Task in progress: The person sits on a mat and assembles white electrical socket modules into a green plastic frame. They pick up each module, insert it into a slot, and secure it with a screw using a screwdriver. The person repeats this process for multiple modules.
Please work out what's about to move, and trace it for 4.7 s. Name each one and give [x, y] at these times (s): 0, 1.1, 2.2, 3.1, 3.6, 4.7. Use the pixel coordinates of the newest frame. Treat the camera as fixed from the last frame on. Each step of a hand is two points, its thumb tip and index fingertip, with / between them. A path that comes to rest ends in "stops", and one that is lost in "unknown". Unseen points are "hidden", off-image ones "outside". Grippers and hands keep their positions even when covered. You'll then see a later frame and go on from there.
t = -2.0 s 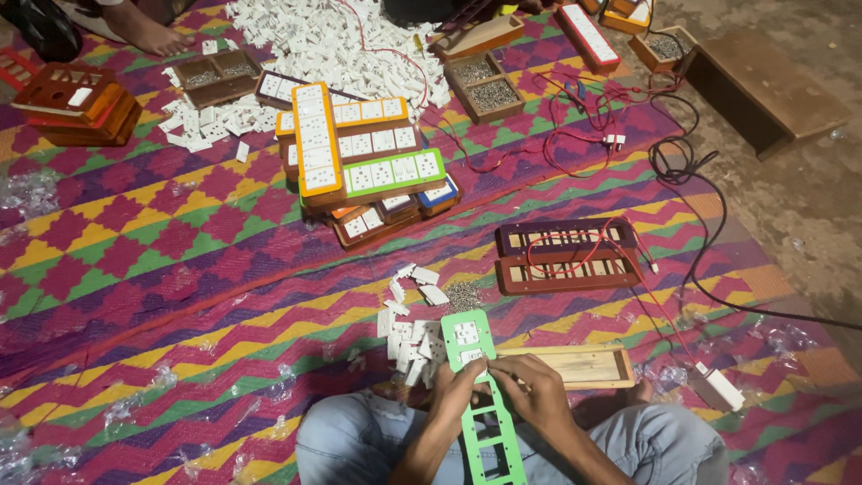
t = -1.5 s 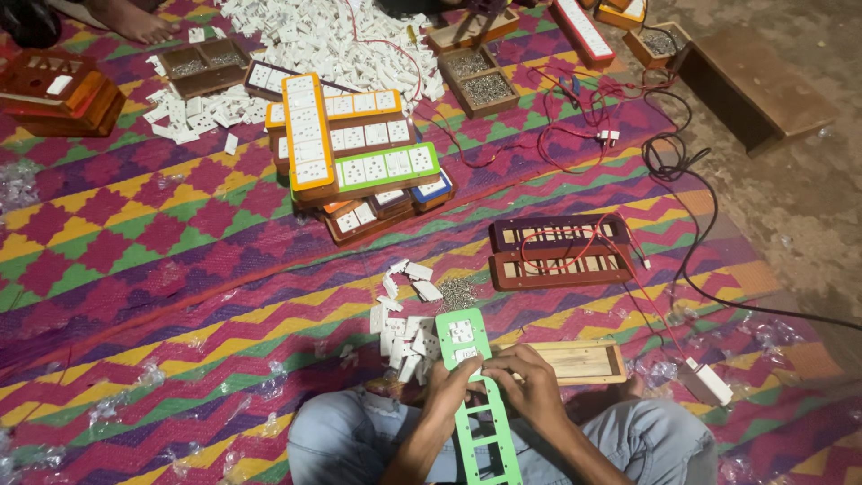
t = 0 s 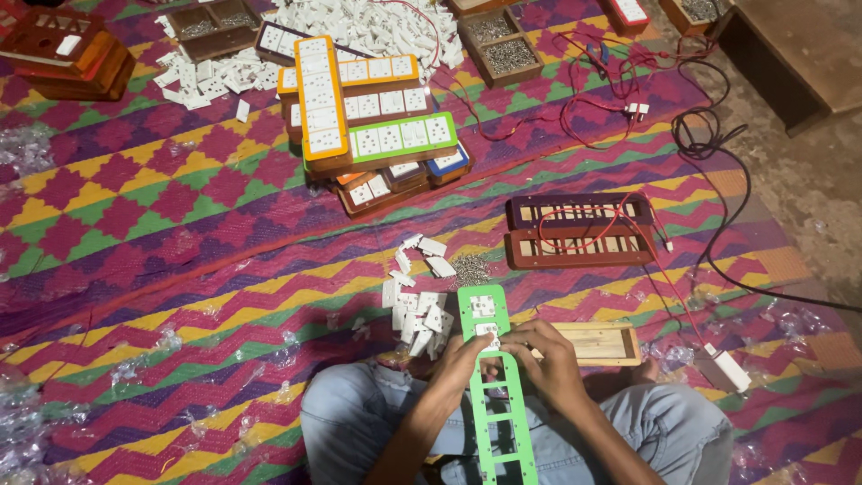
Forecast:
small screwdriver: [531, 350] [526, 351] [521, 365] [514, 361] [529, 366] [529, 368]
right hand: [509, 349]/[506, 338] [502, 355]/[504, 351] [495, 357]/[495, 341] [489, 359]/[493, 348] [504, 354]/[504, 346] [507, 358]/[505, 349]

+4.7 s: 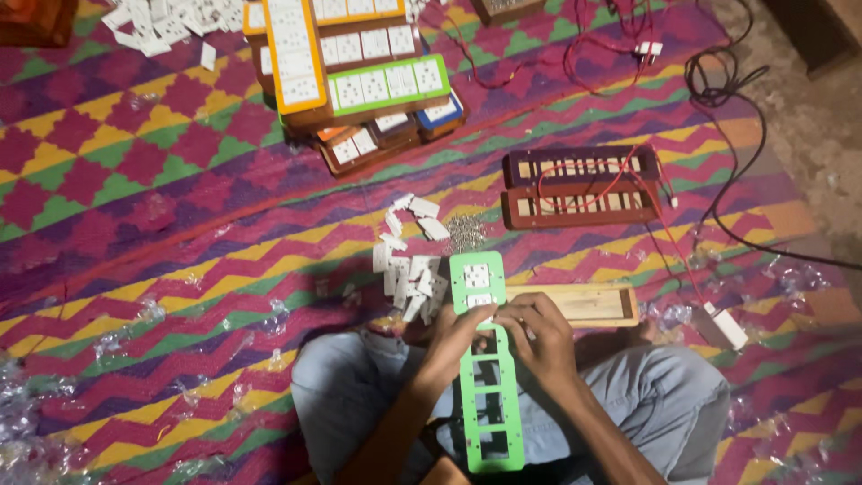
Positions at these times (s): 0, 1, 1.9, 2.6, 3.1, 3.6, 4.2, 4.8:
green plastic socket frame: [486, 361] [486, 359] [484, 354] [485, 344] stops

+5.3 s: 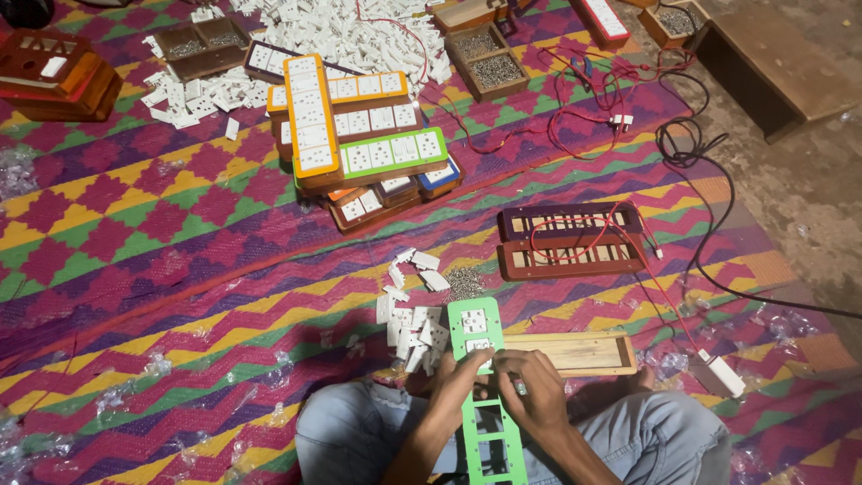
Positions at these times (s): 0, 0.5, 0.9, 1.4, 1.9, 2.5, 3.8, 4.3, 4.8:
green plastic socket frame: [486, 399] [486, 399] [487, 399] [486, 395] [487, 394] [487, 395] [478, 385] [478, 380] [480, 377]
small screwdriver: [519, 384] [518, 383] [520, 384] [519, 382] [523, 377] [556, 352] [534, 344] [536, 332] [534, 333]
left hand: [487, 351]/[486, 350] [488, 350]/[488, 351] [489, 350]/[490, 351] [488, 351]/[489, 352] [489, 354]/[491, 352] [480, 352]/[481, 342] [475, 344]/[477, 344] stops
right hand: [502, 372]/[505, 363] [502, 369]/[503, 360] [502, 370]/[503, 361] [502, 368]/[505, 360] [503, 363]/[507, 359] [536, 338]/[543, 337] [530, 361]/[519, 322] [525, 338]/[527, 309] [522, 333]/[521, 313]

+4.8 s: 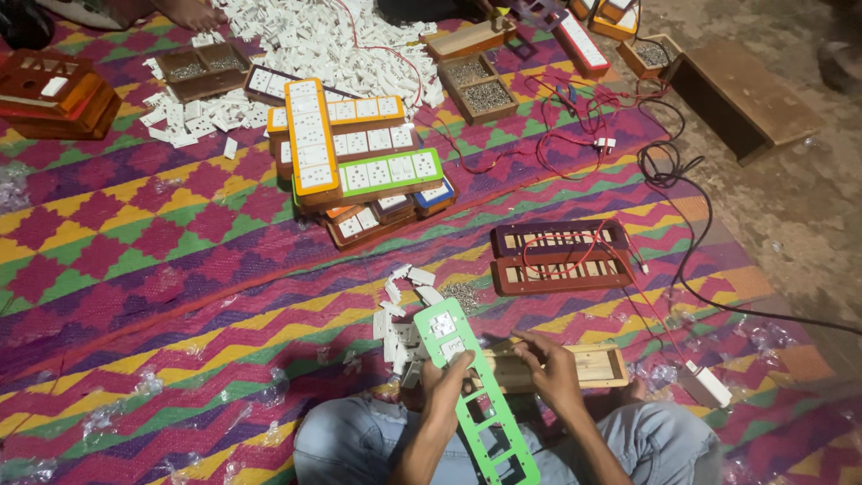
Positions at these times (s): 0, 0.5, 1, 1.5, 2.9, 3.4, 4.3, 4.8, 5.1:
green plastic socket frame: [475, 393] [460, 391] [444, 395] [438, 392] [465, 388] [463, 393] [476, 400] stops
small screwdriver: [528, 349] [512, 316] [485, 301] [493, 323] hidden hidden [515, 373] [510, 378] [513, 381]
left hand: [469, 354]/[470, 353] [449, 357]/[444, 351] [434, 366]/[429, 366] [425, 364]/[423, 364] [443, 337]/[440, 337] [444, 346]/[447, 349] [474, 361]/[479, 360] stops
right hand: [516, 348]/[515, 329] [500, 314]/[504, 312] [483, 305]/[479, 297] [487, 338]/[488, 326] [585, 304]/[531, 271] [548, 350]/[530, 338] [493, 369]/[489, 358] [492, 373]/[489, 363] [493, 377]/[489, 364]

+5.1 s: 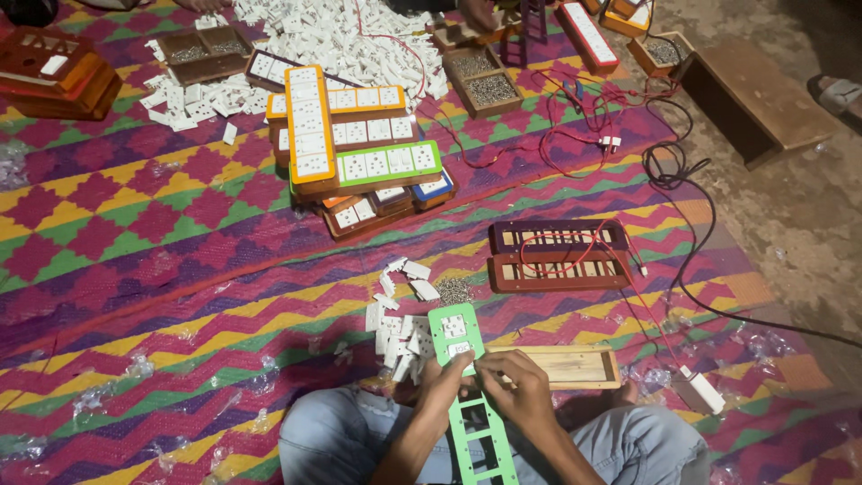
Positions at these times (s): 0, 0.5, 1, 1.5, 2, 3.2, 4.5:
green plastic socket frame: [471, 397] [470, 390] [474, 394] [473, 398] [475, 393] [476, 399] [450, 387]
small screwdriver: [504, 379] [502, 373] [506, 369] [509, 373] [507, 372] [510, 367] [528, 348]
left hand: [469, 354]/[476, 353] [472, 353]/[477, 353] [475, 354]/[480, 355] [477, 354]/[480, 356] [475, 354]/[480, 354] [479, 357]/[485, 360] [452, 358]/[455, 358]
right hand: [484, 373]/[481, 360] [484, 370]/[482, 357] [485, 370]/[484, 360] [489, 370]/[485, 363] [489, 369]/[485, 357] [487, 372]/[491, 362] [532, 354]/[533, 351]

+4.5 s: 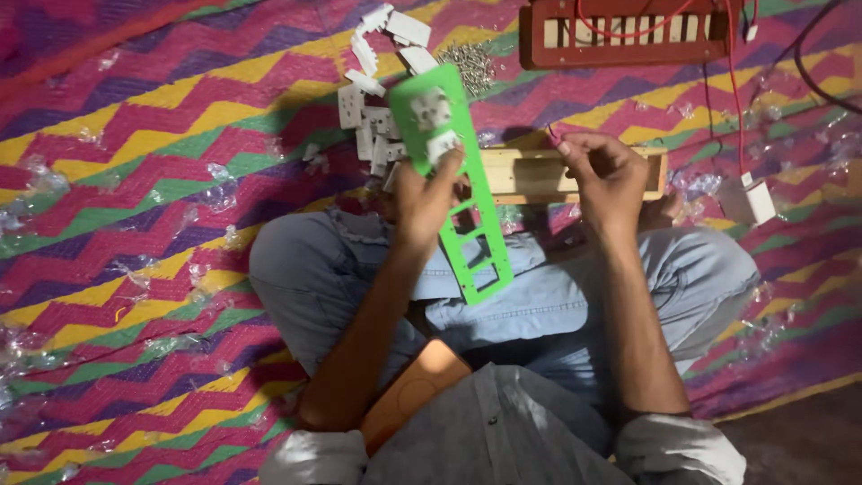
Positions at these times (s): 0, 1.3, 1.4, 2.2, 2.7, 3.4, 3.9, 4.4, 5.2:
green plastic socket frame: [454, 187] [466, 195] [465, 188] [471, 192] [467, 208] stops
small screwdriver: [558, 137] hidden hidden [540, 143] [518, 176] [522, 181] [522, 187] stops
left hand: [458, 152]/[461, 150] [465, 133]/[471, 136] [468, 134]/[473, 139] [475, 140]/[479, 140] [470, 151]/[476, 152] [472, 160]/[474, 153] [482, 166]/[487, 170] stops
right hand: [563, 146]/[564, 142] [478, 174]/[481, 158] [474, 176]/[475, 159] [505, 147]/[506, 135] [487, 170]/[486, 152] [492, 176]/[493, 164] [495, 183]/[498, 172] stops

